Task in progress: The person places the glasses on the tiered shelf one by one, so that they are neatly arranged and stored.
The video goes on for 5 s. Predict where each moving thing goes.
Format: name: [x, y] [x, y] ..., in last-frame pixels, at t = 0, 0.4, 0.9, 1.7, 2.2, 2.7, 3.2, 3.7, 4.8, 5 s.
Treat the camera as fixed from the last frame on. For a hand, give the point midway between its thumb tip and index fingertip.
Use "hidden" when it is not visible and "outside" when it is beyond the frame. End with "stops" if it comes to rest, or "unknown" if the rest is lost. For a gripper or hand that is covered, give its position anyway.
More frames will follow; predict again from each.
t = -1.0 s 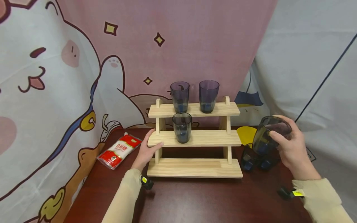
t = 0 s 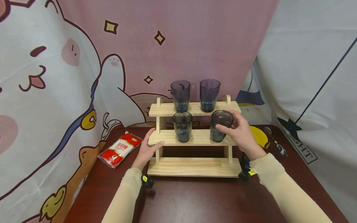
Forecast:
dark translucent glass: [221, 126] [216, 126] [212, 126] stops
right hand: [225, 118] [220, 118] [216, 116] [213, 117] [215, 117] [224, 117] [250, 125] [275, 133] [276, 146] [275, 146]

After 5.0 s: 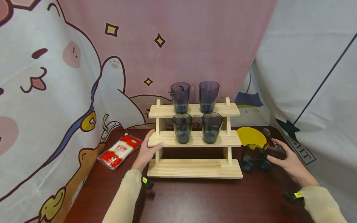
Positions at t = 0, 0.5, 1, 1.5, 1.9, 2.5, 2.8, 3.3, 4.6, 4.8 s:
dark translucent glass: [272, 157] [273, 156] [273, 157] [275, 159] [279, 162] [284, 163] [271, 163] [239, 160] [196, 157] [194, 157]
right hand: [274, 146] [272, 148] [273, 149] [276, 150] [281, 152] [287, 152] [273, 153] [240, 152] [194, 151] [191, 152]

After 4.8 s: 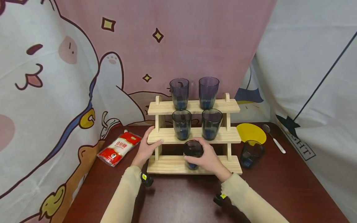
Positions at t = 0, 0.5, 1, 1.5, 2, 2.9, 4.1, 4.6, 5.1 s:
dark translucent glass: [193, 154] [186, 155] stops
right hand: [191, 149] [184, 150] [182, 151] [182, 151] [182, 152] [198, 156] [257, 148] [261, 147] [257, 149]

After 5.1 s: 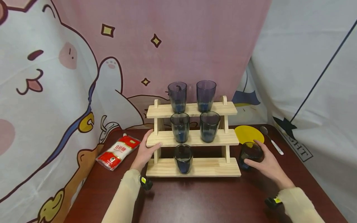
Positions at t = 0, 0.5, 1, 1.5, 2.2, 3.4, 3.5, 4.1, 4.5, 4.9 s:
dark translucent glass: [250, 155] [250, 155] [251, 156] [251, 156] [253, 158] [240, 159] [238, 159] [223, 158] [219, 158] [216, 158]
right hand: [255, 150] [252, 148] [251, 148] [251, 148] [254, 150] [239, 150] [236, 150] [221, 151] [219, 152] [216, 152]

